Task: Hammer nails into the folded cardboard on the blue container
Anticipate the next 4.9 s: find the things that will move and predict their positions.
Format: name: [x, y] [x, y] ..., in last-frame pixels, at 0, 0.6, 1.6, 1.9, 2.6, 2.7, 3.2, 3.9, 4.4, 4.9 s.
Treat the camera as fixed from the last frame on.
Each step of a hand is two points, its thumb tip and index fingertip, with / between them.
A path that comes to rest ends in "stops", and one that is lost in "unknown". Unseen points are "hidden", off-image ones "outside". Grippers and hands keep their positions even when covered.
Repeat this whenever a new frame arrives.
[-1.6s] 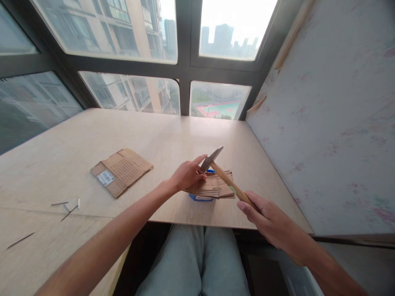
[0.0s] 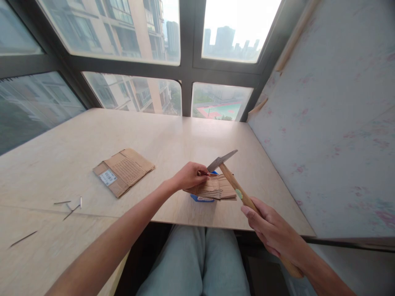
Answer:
wooden-handled hammer: [237, 187] [239, 189] [266, 186] [267, 186] [276, 195] [280, 197] [277, 209] [277, 215] [274, 216] [271, 213]
steel nail: [208, 174] [209, 172] [214, 167] [212, 169] [214, 155] [216, 149] [207, 167] [209, 171] stops
left hand: [209, 178]/[209, 180] [208, 175]/[208, 178] [216, 165]/[214, 164] [215, 169]/[211, 168] [217, 153]/[218, 151] [219, 147]/[221, 140] [215, 168]/[216, 169] [215, 172]/[215, 172] stops
right hand: [240, 207]/[246, 217] [242, 207]/[251, 218] [268, 203]/[276, 220] [268, 202]/[274, 217] [280, 214]/[284, 233] [283, 219]/[286, 238] [275, 231]/[281, 254] [277, 235]/[282, 260] [273, 236]/[280, 259] [270, 233]/[277, 256]

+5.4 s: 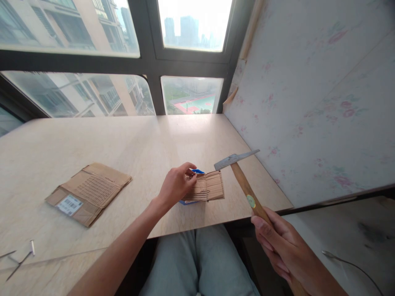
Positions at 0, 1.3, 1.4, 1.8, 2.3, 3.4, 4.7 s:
wooden-handled hammer: [248, 194] [223, 188] [225, 186] [226, 184] [224, 187] [229, 186] [231, 173]
left hand: [195, 176]/[197, 171] [193, 179]/[197, 173] [194, 178]/[197, 174] [193, 179]/[196, 175] [193, 179]/[198, 175] [187, 174]/[192, 178] [189, 177]/[193, 177]
right hand: [251, 215]/[260, 233] [232, 206]/[239, 220] [232, 204]/[238, 217] [232, 202]/[240, 214] [228, 203]/[237, 213] [232, 204]/[239, 217] [218, 183]/[228, 184]

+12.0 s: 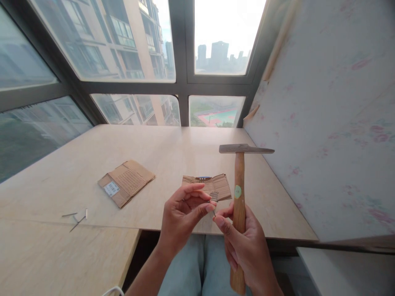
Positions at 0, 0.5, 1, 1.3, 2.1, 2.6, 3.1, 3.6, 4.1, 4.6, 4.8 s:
wooden-handled hammer: [239, 193] [234, 186] [247, 188] [246, 192] [249, 194] [249, 193] [249, 194] [247, 190] [240, 186] [233, 184] [230, 189]
steel nail: [214, 211] [211, 205] [208, 173] [209, 176] [208, 177] [208, 177] [207, 177] [207, 177] [206, 177] [205, 177] [203, 179]
left hand: [214, 206]/[204, 187] [213, 199]/[209, 201] [210, 172]/[209, 175] [210, 173]/[209, 176] [208, 176]/[210, 176] [207, 177]/[209, 177] [207, 177]/[209, 178] [206, 177]/[208, 176] [205, 180]/[208, 175] [204, 180]/[207, 174] [204, 181]/[207, 172]
right hand: [218, 213]/[225, 217] [214, 205]/[222, 208] [230, 200]/[236, 206] [232, 202]/[238, 208] [236, 203]/[241, 211] [237, 203]/[241, 211] [237, 203]/[241, 211] [239, 204]/[243, 211] [238, 205]/[243, 211] [241, 204]/[247, 217] [239, 205]/[246, 217]

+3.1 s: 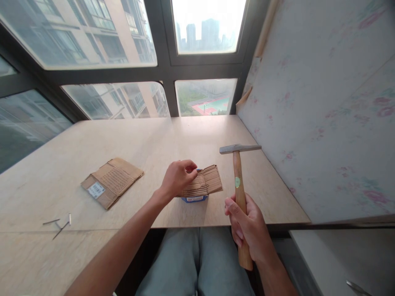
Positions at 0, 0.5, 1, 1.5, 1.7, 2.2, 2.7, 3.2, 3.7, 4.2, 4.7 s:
wooden-handled hammer: [239, 186] [237, 182] [229, 178] [222, 177] [219, 181] [220, 179] [219, 180] [218, 181] [220, 180] stops
steel nail: [196, 170] [196, 170] [195, 171] [193, 170] [192, 173] [193, 173] [193, 174] [193, 175] [191, 174] [189, 178] [188, 182]
left hand: [195, 170]/[198, 171] [194, 171]/[197, 169] [193, 173]/[197, 168] [193, 173]/[196, 167] [193, 175]/[196, 165] [194, 174]/[197, 168] [194, 175]/[197, 170] [193, 176]/[196, 171] [193, 176]/[195, 174] [188, 180]/[187, 169] [185, 185]/[183, 192]
right hand: [226, 197]/[231, 203] [228, 198]/[233, 204] [227, 199]/[234, 204] [231, 198]/[238, 210] stops

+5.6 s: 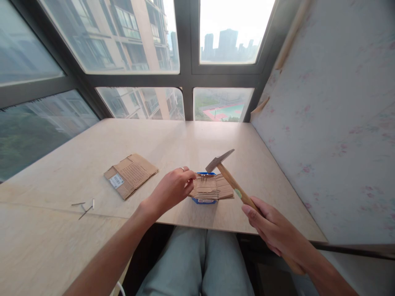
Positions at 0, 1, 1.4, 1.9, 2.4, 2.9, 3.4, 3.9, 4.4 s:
steel nail: [196, 178] [203, 174] [206, 174] stops
left hand: [189, 181]/[195, 183] [204, 172]/[207, 172] [206, 172]/[209, 173] [206, 173]/[210, 173] [205, 174]/[210, 175] [207, 174]/[210, 175] [208, 175]/[211, 175] [207, 175]/[210, 175] [205, 177]/[209, 173]
right hand: [241, 205]/[246, 216] [244, 204]/[250, 217] [245, 205]/[252, 218] [246, 205]/[253, 218] [246, 206]/[254, 219] [248, 207]/[254, 221] [246, 207]/[253, 220] stops

